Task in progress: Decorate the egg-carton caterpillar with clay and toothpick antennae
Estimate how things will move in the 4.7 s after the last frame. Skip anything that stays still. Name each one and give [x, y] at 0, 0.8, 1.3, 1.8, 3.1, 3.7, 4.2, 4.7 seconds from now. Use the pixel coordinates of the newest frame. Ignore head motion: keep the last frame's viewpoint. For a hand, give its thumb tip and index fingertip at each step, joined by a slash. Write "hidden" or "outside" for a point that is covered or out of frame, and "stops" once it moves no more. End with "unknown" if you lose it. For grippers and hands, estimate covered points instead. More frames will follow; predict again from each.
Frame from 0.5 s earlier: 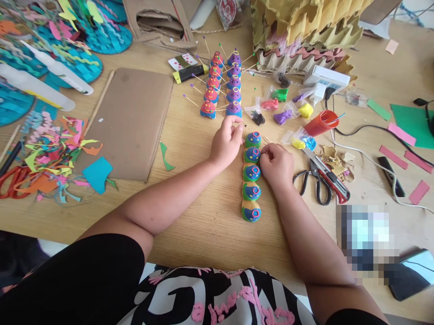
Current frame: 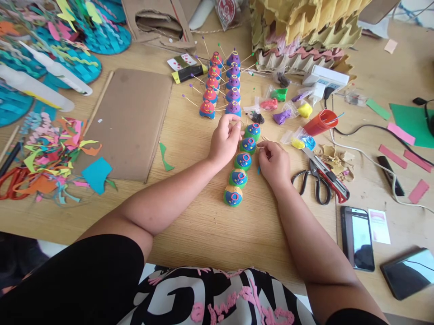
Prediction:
left hand: [242, 120]/[239, 120] [247, 123]/[248, 115] [260, 136]/[259, 131] [265, 142]/[259, 146] [265, 140]/[259, 145] [258, 132]/[254, 129] [258, 134]/[259, 128] [259, 131]/[252, 132]
right hand: [263, 150]/[257, 147] [275, 139]/[272, 133] [268, 142]/[266, 139] [259, 148]/[257, 143] [265, 147]/[262, 149] [281, 140]/[272, 150] [272, 140]/[271, 141] [273, 139]/[270, 144]

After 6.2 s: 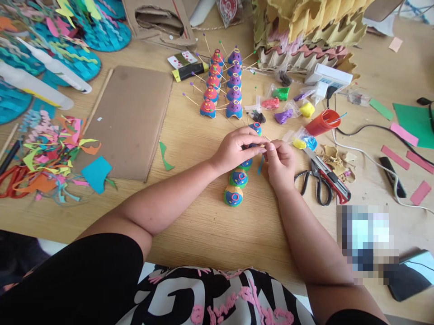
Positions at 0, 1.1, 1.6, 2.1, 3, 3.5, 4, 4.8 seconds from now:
toothpick with black clay tip: [261, 144] hidden [244, 124] [240, 121] [242, 133] [243, 123] [255, 134] [277, 152]
left hand: [267, 150]/[269, 143] [260, 132]/[261, 132] [253, 120]/[251, 123] [246, 121]/[243, 118] [239, 135]/[238, 127] [245, 122]/[244, 114] [247, 117]/[247, 117] [264, 142]/[263, 137]
right hand: [269, 143]/[265, 154] [274, 138]/[269, 141] [274, 138]/[269, 142] [273, 138]/[269, 143] [272, 138]/[268, 144] [272, 138]/[270, 144] [276, 138]/[268, 145] [290, 135]/[280, 146]

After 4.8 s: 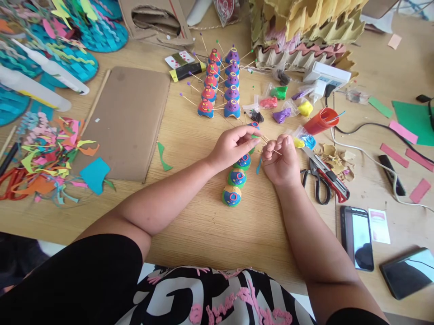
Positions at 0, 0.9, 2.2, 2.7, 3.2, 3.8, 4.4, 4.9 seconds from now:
toothpick with black clay tip: [275, 152] hidden hidden hidden hidden hidden [272, 141] [274, 137]
left hand: [261, 141]/[261, 136] [257, 131]/[253, 132] [258, 133]/[254, 133] [259, 133]/[254, 134] [259, 134]/[254, 135] [259, 136]/[255, 136] [260, 138]/[256, 139] [259, 134]/[254, 134]
right hand: [287, 134]/[278, 145] [288, 131]/[275, 149] [284, 130]/[279, 144] [282, 128]/[276, 141] [285, 128]/[273, 146] [282, 128]/[276, 146] [294, 127]/[276, 145] [277, 135]/[274, 134]

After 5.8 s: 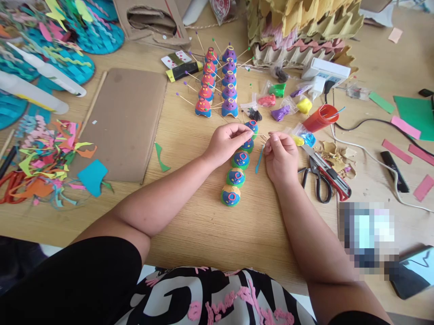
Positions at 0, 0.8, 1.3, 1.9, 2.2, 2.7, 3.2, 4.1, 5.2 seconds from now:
toothpick with black clay tip: [273, 136] [273, 136] [273, 135] [273, 133] [273, 134] [275, 134] [275, 135] [287, 135] [287, 138]
right hand: [272, 133]/[271, 136] [273, 132]/[272, 138] [274, 132]/[273, 136] [274, 133]/[270, 135] [271, 134]/[270, 136] [275, 133]/[272, 133] [273, 135]/[273, 135] [289, 129]/[285, 138] [280, 131]/[279, 139]

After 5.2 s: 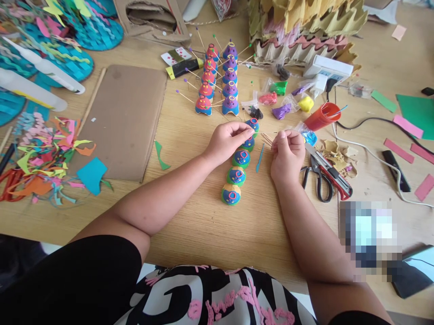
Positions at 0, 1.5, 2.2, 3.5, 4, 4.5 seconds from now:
toothpick with black clay tip: [288, 136] [278, 137] stops
right hand: [281, 129]/[280, 137] [274, 132]/[274, 137] [273, 133]/[272, 132] [276, 131]/[273, 136] [275, 132]/[273, 138] [279, 130]/[274, 134]

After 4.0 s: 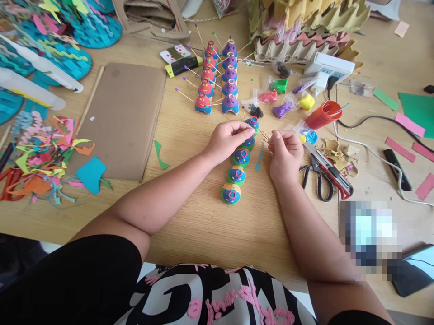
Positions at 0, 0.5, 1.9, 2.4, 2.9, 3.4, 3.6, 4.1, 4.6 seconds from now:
right hand: [275, 130]/[273, 137] [280, 129]/[274, 133] [276, 130]/[273, 137] [285, 129]/[274, 136] [280, 129]/[274, 134] stops

